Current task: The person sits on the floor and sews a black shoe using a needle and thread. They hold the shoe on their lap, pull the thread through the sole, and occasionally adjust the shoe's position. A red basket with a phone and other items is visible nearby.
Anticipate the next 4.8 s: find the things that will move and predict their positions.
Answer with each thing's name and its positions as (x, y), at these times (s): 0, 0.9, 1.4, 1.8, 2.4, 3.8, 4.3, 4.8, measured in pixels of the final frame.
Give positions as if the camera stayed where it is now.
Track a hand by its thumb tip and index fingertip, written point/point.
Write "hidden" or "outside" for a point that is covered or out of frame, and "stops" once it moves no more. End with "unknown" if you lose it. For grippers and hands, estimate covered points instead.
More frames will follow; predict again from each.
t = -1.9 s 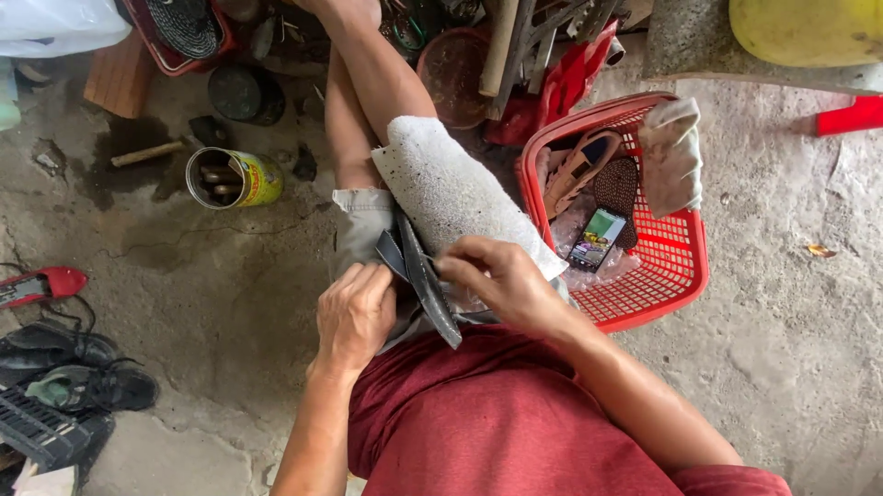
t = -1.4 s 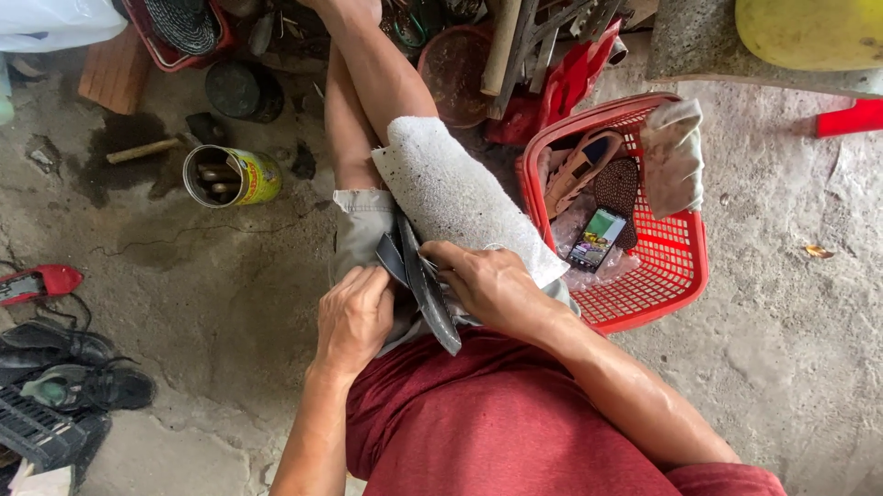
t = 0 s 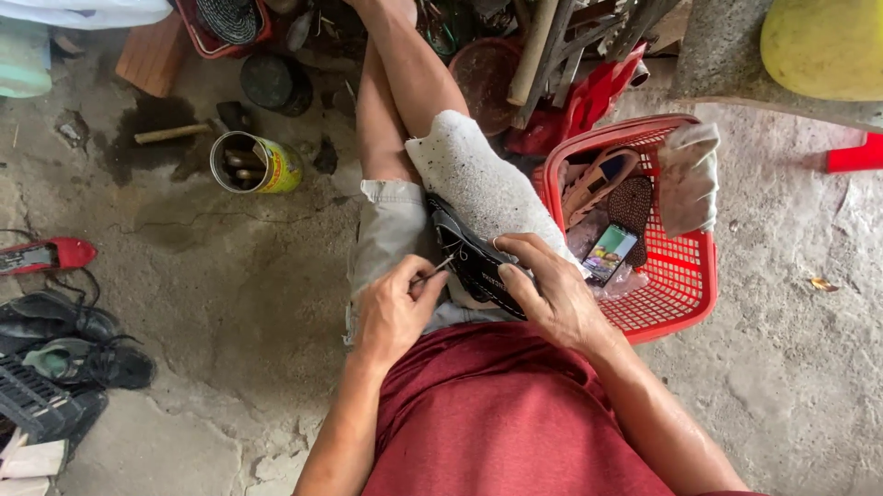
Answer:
black flip-flop sandal: (476, 259) (444, 262) (456, 268) (453, 270) (458, 271) (469, 262) (461, 263) (453, 266)
sewing awl needle: (430, 274) (403, 263) (394, 264) (388, 264) (381, 264) (444, 260) (432, 258) (381, 300)
white sewing thread: (459, 252) hidden hidden hidden hidden (454, 250) (435, 255) (415, 260)
left hand: (448, 280)/(433, 278) (420, 271)/(417, 256) (406, 267)/(412, 263) (407, 273)/(414, 280) (417, 268)/(427, 268) (447, 249)/(441, 256) (443, 263)/(435, 271) (385, 310)/(388, 308)
right hand: (505, 266)/(494, 241) (472, 287)/(463, 259) (478, 296)/(473, 270) (477, 301)/(469, 274) (483, 301)/(474, 273) (513, 262)/(496, 263) (491, 271)/(484, 264) (457, 311)/(479, 279)

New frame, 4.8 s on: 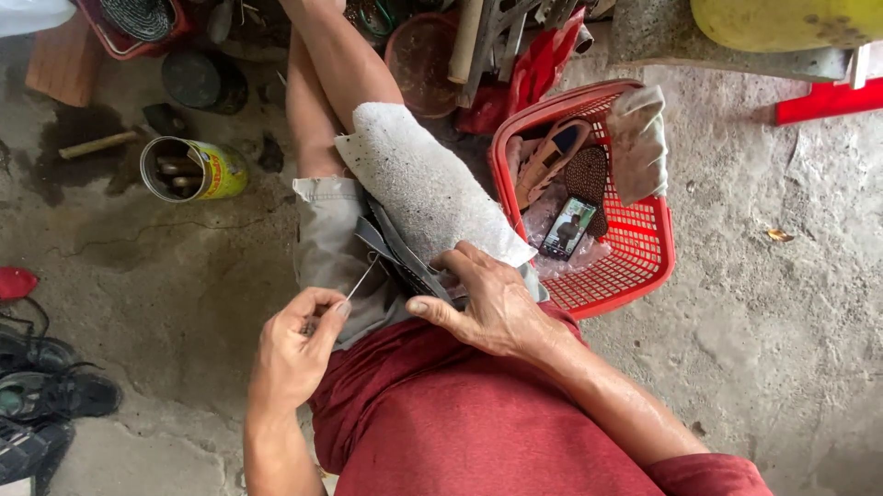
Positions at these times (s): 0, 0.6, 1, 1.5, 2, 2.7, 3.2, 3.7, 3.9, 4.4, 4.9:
black flip-flop sandal: (407, 262) (394, 253) (393, 253) (393, 267) (385, 266) (389, 267) (404, 259) (437, 250) (446, 242) stops
sewing awl needle: (339, 303) (360, 280) hidden hidden hidden hidden (383, 275) (410, 270) (387, 251) (410, 243) (415, 246)
white sewing thread: (371, 258) (405, 276) (431, 289) (433, 305) (438, 233) (409, 253) hidden hidden hidden (406, 237) (406, 237)
left hand: (344, 313)/(348, 310) (369, 280)/(371, 281) (359, 277)/(366, 286) (351, 280)/(364, 284) (350, 283)/(367, 274) (358, 286)/(367, 294) (374, 275)/(388, 280) (411, 265)/(420, 258) (382, 276)/(378, 245) (403, 276)/(414, 249) (401, 277)/(418, 250)
right hand: (414, 308)/(437, 272) (408, 311)/(417, 271) (417, 313)/(425, 281) (437, 321)/(456, 334) (480, 256)/(484, 236) (431, 257)/(433, 265) (411, 300)/(422, 247) (466, 272)/(462, 270) (491, 249)/(484, 261) (485, 247)/(485, 252) (483, 247)/(482, 254)

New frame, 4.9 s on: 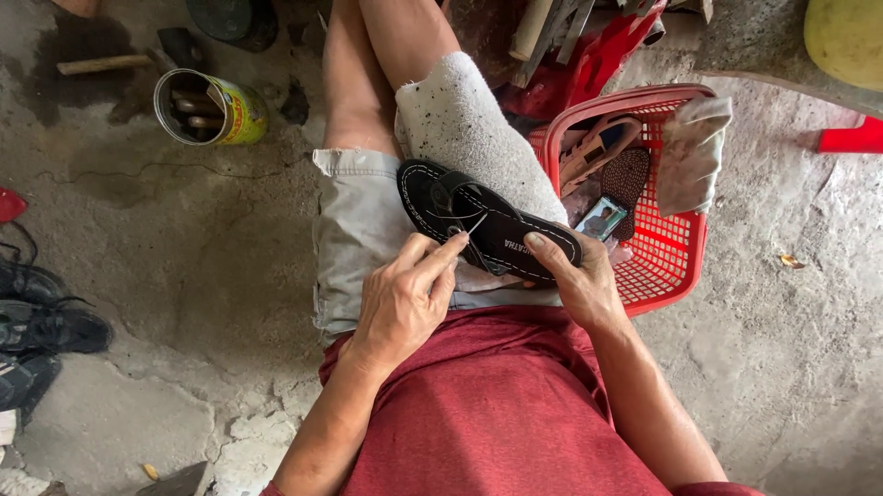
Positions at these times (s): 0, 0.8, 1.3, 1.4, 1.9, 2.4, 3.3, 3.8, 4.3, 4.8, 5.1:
black flip-flop sandal: (486, 225) (464, 245) (432, 252) (422, 249) (435, 248) (436, 247) (436, 255) (464, 240) (470, 236) (467, 239) (458, 234)
sewing awl needle: (468, 231) hidden hidden hidden hidden hidden (358, 269) (412, 246) (420, 255) (441, 273) (436, 265)
white sewing thread: (461, 222) (487, 244) (475, 250) (477, 230) (451, 234) (454, 243) (460, 260) (436, 239) (439, 232) (484, 253) (568, 245)
left hand: (448, 263)/(471, 236) (418, 256)/(450, 244) (388, 252)/(400, 258) (378, 255)/(393, 258) (406, 248)/(406, 260) (412, 248)/(410, 261) (403, 274)/(353, 286) (456, 271)/(409, 255) (448, 254)/(433, 268) (465, 272)/(465, 269) (453, 261)/(451, 281)
right hand: (531, 240)/(527, 246) (480, 292)/(485, 247) (496, 285)/(490, 269) (516, 239)/(526, 243) (465, 238)/(458, 233) (466, 230)/(446, 219) (475, 273)/(471, 274) (481, 279)/(495, 227) (495, 267)/(494, 259) (487, 273)/(485, 249) (478, 274)/(476, 247)

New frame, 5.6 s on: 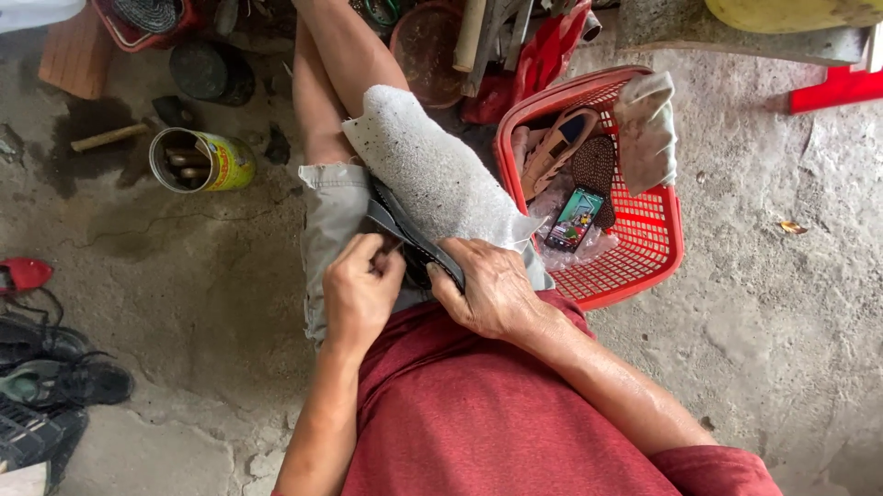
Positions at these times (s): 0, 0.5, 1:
black flip-flop sandal: (411, 234) (406, 252) (402, 255)
sewing awl needle: (385, 256) (352, 276) (375, 273)
white sewing thread: (523, 240) (426, 237) (411, 234)
left hand: (393, 254)/(390, 264) (363, 279)/(365, 278) (384, 272)/(378, 266)
right hand: (437, 273)/(442, 262) (489, 243)/(481, 240) (435, 242)/(414, 218)

